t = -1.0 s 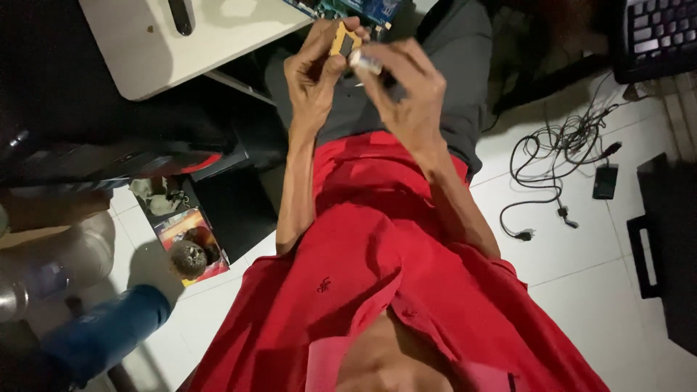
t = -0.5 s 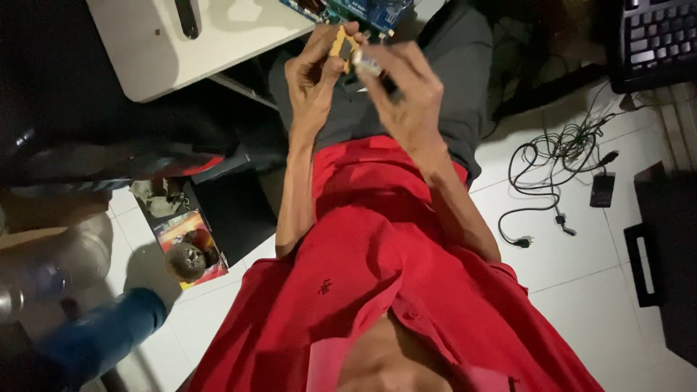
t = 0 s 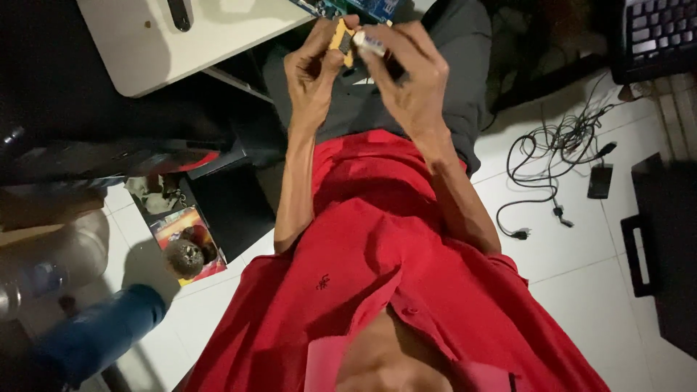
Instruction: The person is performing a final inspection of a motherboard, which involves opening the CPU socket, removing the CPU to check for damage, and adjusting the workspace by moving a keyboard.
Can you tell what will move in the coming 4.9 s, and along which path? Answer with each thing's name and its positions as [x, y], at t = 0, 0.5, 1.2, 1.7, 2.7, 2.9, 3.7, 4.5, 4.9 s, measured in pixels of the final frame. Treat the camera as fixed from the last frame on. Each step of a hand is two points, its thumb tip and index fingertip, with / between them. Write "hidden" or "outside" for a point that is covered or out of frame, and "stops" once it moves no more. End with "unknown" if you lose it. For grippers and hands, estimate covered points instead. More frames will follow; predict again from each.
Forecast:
gold square CPU chip: [343, 41] [333, 36] [337, 38] [337, 39] [332, 36] [335, 37] [329, 39] [326, 36] [320, 39]
small white eraser: [369, 44] [349, 65] [364, 47] [351, 66] [350, 62] [362, 44] [344, 65] [356, 71] [339, 109]
left hand: [342, 59]/[354, 23] [332, 51]/[341, 16] [331, 54]/[341, 17] [336, 54]/[344, 19] [328, 50]/[340, 14] [332, 52]/[345, 17] [324, 54]/[334, 18] [318, 48]/[330, 13] [315, 52]/[326, 18]
right hand: [362, 50]/[366, 31] [347, 74]/[348, 55] [358, 57]/[361, 35] [348, 73]/[349, 54] [346, 71]/[347, 53] [356, 52]/[358, 29] [339, 73]/[341, 54] [351, 78]/[353, 61] [335, 108]/[328, 57]

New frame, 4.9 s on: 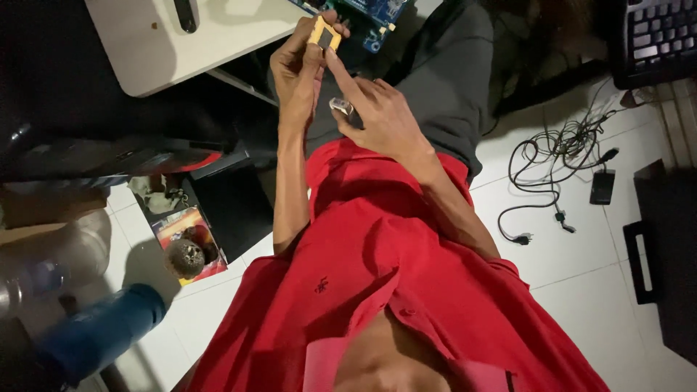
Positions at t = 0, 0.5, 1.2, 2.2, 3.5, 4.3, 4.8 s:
gold square CPU chip: [325, 37] [312, 39] [350, 57] [338, 51] stops
small white eraser: [342, 108] [353, 85] [377, 92] [367, 59] [358, 66] [374, 46] [363, 57]
left hand: [320, 51]/[331, 16] [304, 49]/[306, 14] [357, 90]/[356, 32] [351, 74]/[341, 26] stops
right hand: [338, 107]/[333, 56] [351, 89]/[340, 72] [367, 73]/[368, 75] [366, 66]/[365, 43] [352, 73]/[352, 55] [373, 57]/[373, 37] [356, 64]/[361, 45]

